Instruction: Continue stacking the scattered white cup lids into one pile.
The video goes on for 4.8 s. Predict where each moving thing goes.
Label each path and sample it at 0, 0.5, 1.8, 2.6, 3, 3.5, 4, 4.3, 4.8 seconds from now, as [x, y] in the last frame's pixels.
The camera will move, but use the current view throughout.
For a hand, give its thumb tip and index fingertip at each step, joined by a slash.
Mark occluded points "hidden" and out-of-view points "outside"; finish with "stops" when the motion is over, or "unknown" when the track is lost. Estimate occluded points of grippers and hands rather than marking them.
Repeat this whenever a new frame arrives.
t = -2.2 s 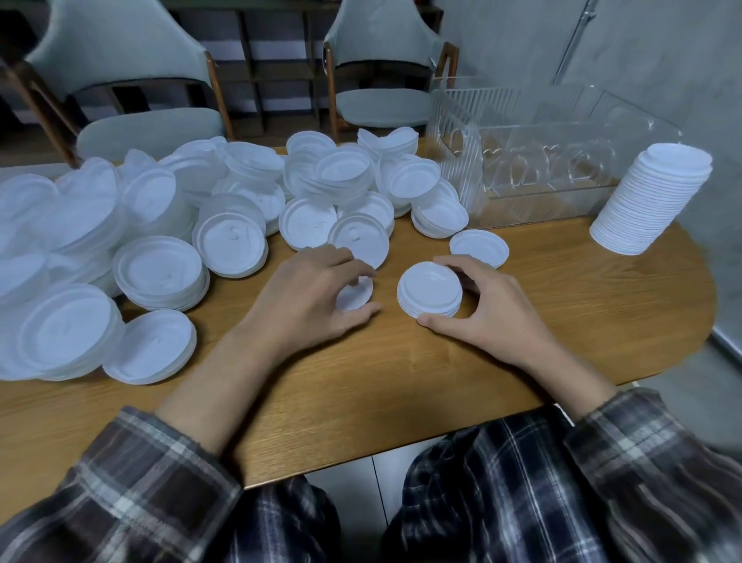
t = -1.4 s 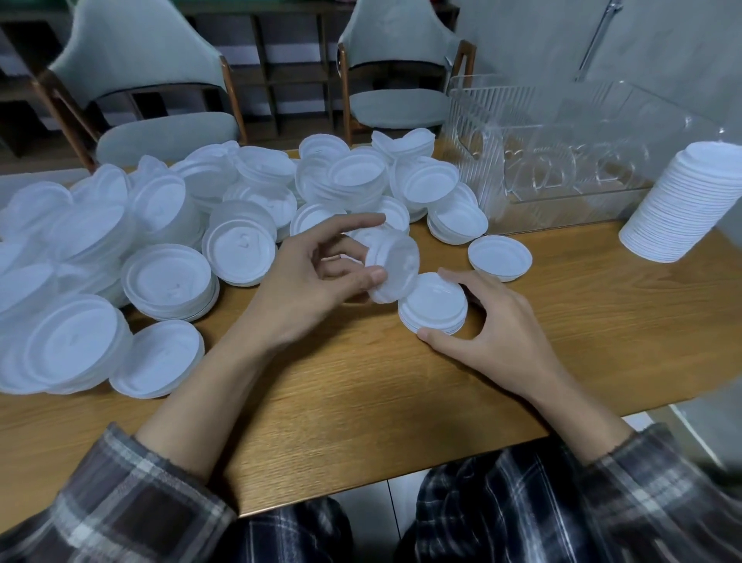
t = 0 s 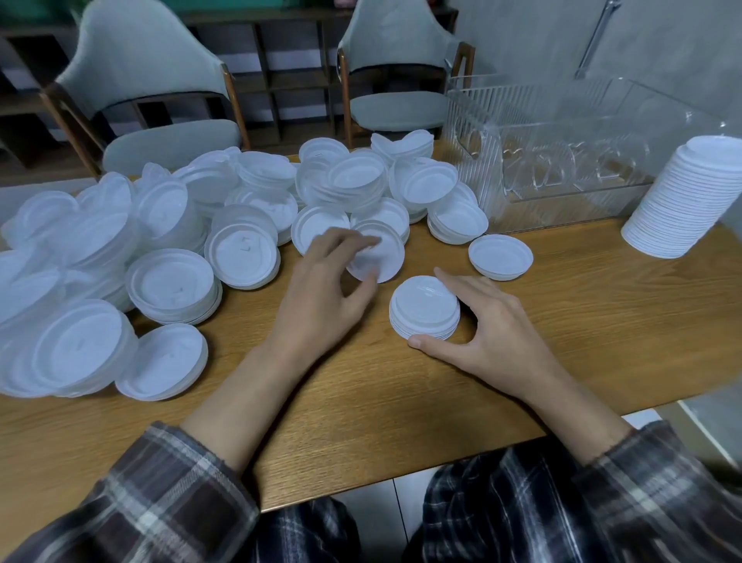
short stack of white cup lids: [424, 310] [424, 309] [426, 307] [428, 309] [502, 310] [538, 307] [538, 305] [533, 304] [529, 303]
white cup lid: [374, 252] [372, 267] [424, 298] [428, 301] hidden hidden hidden hidden hidden
white cup lid: [501, 255] [501, 255] [501, 255] [501, 255] [501, 255] [501, 255] [492, 258] [491, 254] [525, 289]
left hand: [375, 271]/[374, 242] [351, 261]/[359, 232] [415, 319]/[428, 254] [428, 319]/[417, 265] [418, 301]/[417, 286] [442, 291]/[461, 271] [483, 279]/[480, 272] [472, 242]/[474, 239] [499, 268]/[502, 271]
right hand: [412, 340]/[436, 268] [412, 338]/[434, 268] [412, 335]/[438, 255] [415, 339]/[431, 267] [488, 343]/[503, 274] [523, 334]/[540, 272] [522, 331]/[541, 270] [520, 331]/[543, 264] [517, 334]/[551, 249]

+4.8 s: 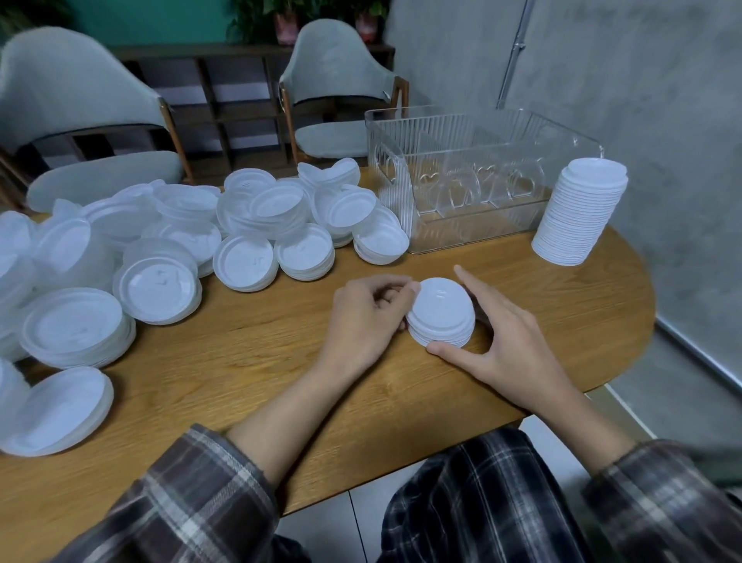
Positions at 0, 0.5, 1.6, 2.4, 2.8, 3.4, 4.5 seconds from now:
short stack of white cup lids: [441, 317] [441, 318] [435, 301] [397, 304] [390, 300] stops
white cup lid: [381, 238] [381, 238] [382, 242] [375, 272] [387, 290] [392, 290] hidden
white cup lid: [305, 248] [305, 248] [305, 248] [305, 248] [305, 248] [305, 248] [322, 251]
left hand: [412, 285]/[416, 288] [443, 298]/[438, 286] [357, 274]/[378, 253] [363, 282]/[362, 247] [395, 297]/[369, 265] [411, 308]/[383, 268] [329, 262]/[323, 247]
right hand: [431, 348]/[457, 265] [432, 349]/[458, 272] [423, 328]/[440, 266] [378, 324]/[397, 262] [380, 325]/[394, 267] [380, 324]/[399, 256] [377, 324]/[404, 257]

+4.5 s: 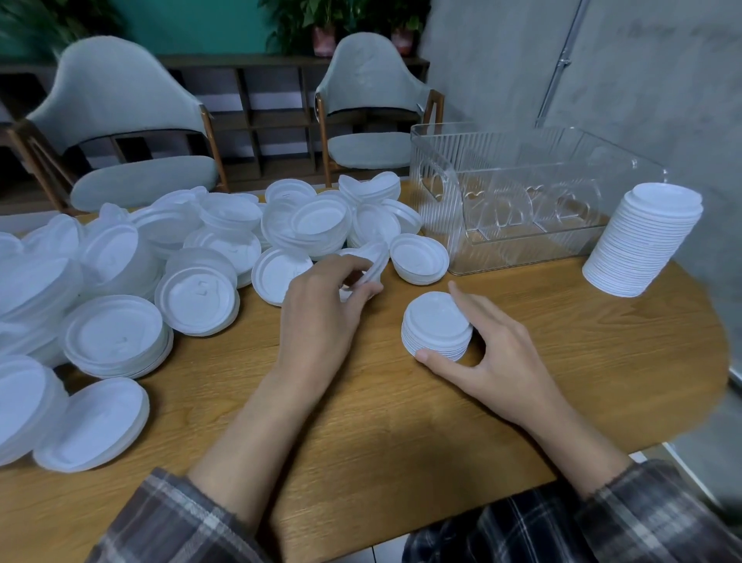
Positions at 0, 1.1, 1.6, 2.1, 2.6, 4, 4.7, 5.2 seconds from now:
white cup lid: [365, 269] [439, 312] [438, 312] [436, 313] hidden hidden hidden hidden
white cup lid: hidden [350, 275] [350, 275] [350, 275] [348, 271] [439, 312] hidden hidden
white cup lid: hidden hidden hidden hidden hidden [355, 279] [355, 278] [405, 270]
left hand: [374, 282]/[368, 265] [449, 324]/[425, 294] [455, 333]/[428, 288] [454, 335]/[438, 290] [358, 299]/[367, 277] [424, 303]/[430, 277] [364, 298]/[373, 280] [379, 271]/[378, 248]

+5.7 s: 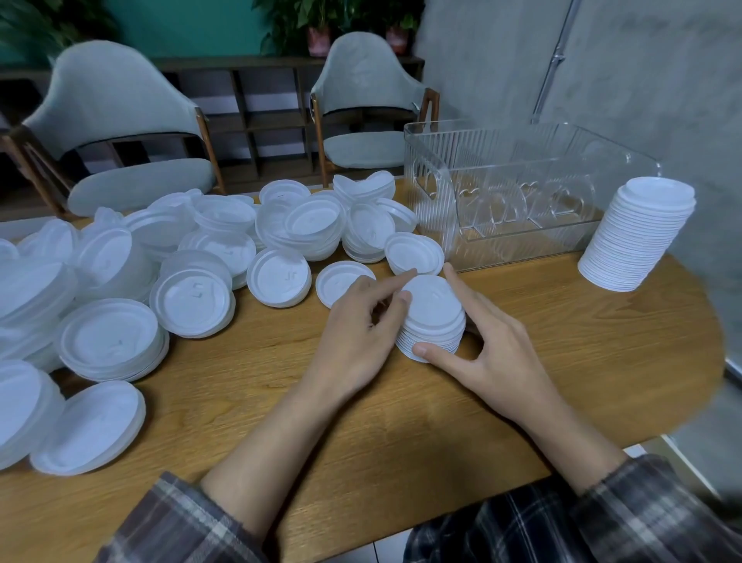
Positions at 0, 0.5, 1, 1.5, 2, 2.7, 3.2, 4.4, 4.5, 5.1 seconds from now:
short stack of white cup lids: [431, 323] [433, 323] [431, 321] [431, 321] [432, 326] [433, 322] [432, 319] [433, 320] [434, 321] [478, 307]
white cup lid: [344, 284] [344, 284] [347, 284] [368, 260] [426, 294] [435, 304] hidden hidden hidden hidden
white cup lid: hidden hidden hidden [345, 287] [345, 287] [345, 287] [362, 280] [434, 303] [434, 304] hidden
left hand: [404, 291]/[415, 266] [411, 296]/[418, 271] [360, 305]/[365, 282] [372, 272]/[366, 251] [411, 293]/[408, 269] [413, 299]/[404, 283] [370, 298]/[373, 265] [416, 296]/[415, 277] [416, 296]/[417, 278] [385, 299]/[401, 274]
right hand: [419, 349]/[446, 265] [418, 349]/[441, 274] [419, 347]/[444, 273] [421, 342]/[445, 272] [421, 343]/[451, 261] [421, 346]/[446, 274] [420, 344]/[446, 272] [420, 345]/[445, 271] [420, 345]/[444, 271] [464, 330]/[492, 264]

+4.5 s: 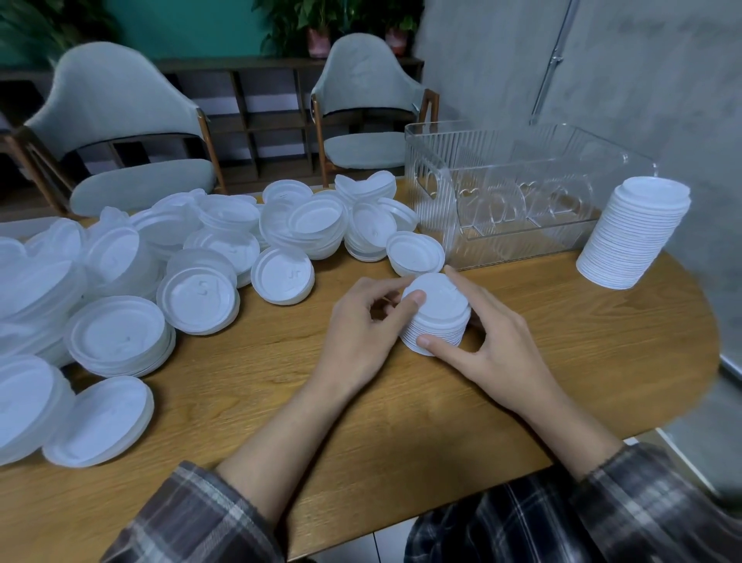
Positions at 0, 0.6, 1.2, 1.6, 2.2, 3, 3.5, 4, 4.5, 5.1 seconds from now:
short stack of white cup lids: [435, 317] [478, 304] [474, 305] [470, 313] [469, 310] [472, 303] [472, 304] [471, 310] [471, 308] [471, 303]
white cup lid: [415, 253] [415, 253] [424, 252] [454, 273] [471, 290] hidden hidden hidden hidden hidden
white cup lid: hidden hidden hidden [418, 248] [418, 248] [412, 260] [412, 274] [448, 262] [473, 287] hidden
left hand: [417, 292]/[418, 275] [386, 296]/[402, 272] [405, 273]/[405, 260] [426, 266]/[423, 239] [451, 270]/[456, 267] [403, 291]/[413, 278] [418, 297]/[404, 296] [423, 260]/[423, 240] [460, 281]/[452, 262] [418, 307]/[413, 294]
right hand: [422, 340]/[445, 269] [465, 326]/[491, 262] [461, 324]/[486, 266] [458, 327]/[496, 248] [456, 331]/[481, 259] [461, 326]/[487, 261] [460, 325]/[488, 262] [461, 321]/[495, 251] [460, 326]/[483, 261] [460, 325]/[487, 259]

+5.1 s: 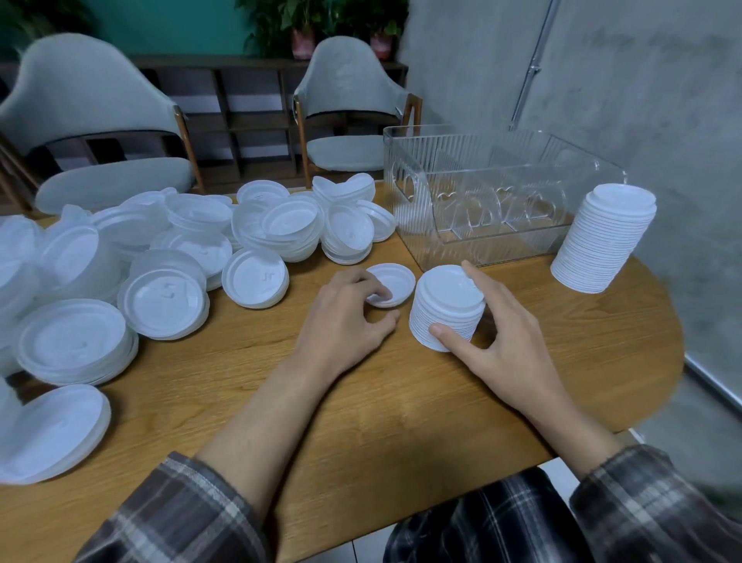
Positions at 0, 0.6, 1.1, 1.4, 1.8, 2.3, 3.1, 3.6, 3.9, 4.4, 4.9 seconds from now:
short stack of white cup lids: [446, 308] [446, 308] [445, 312] [445, 310] [445, 310] [441, 311] [436, 300] [430, 301] [402, 299] [379, 305] [379, 306]
white cup lid: [388, 284] [387, 251] [446, 291] [447, 292] [448, 291] [445, 292] hidden hidden hidden hidden hidden
white cup lid: [348, 228] [348, 228] [348, 228] [348, 228] [348, 228] [348, 228] [348, 230] [349, 252] [366, 251] [376, 280] [377, 285]
left hand: [394, 311]/[389, 298] [371, 258]/[363, 240] [425, 287]/[421, 265] [434, 312]/[434, 263] [460, 310]/[434, 258] [451, 305]/[428, 272] [331, 279]/[349, 272] [356, 278]/[352, 255] [344, 267]/[335, 228] [361, 260]/[368, 250] [386, 305]/[366, 234]
right hand: [435, 329]/[462, 263] [441, 323]/[462, 265] [440, 325]/[466, 256] [440, 326]/[460, 262] [440, 325]/[466, 258] [435, 335]/[451, 268] [425, 326]/[445, 259] [423, 317]/[440, 260] [388, 311]/[414, 248] [368, 323]/[390, 253] [372, 322]/[393, 251]

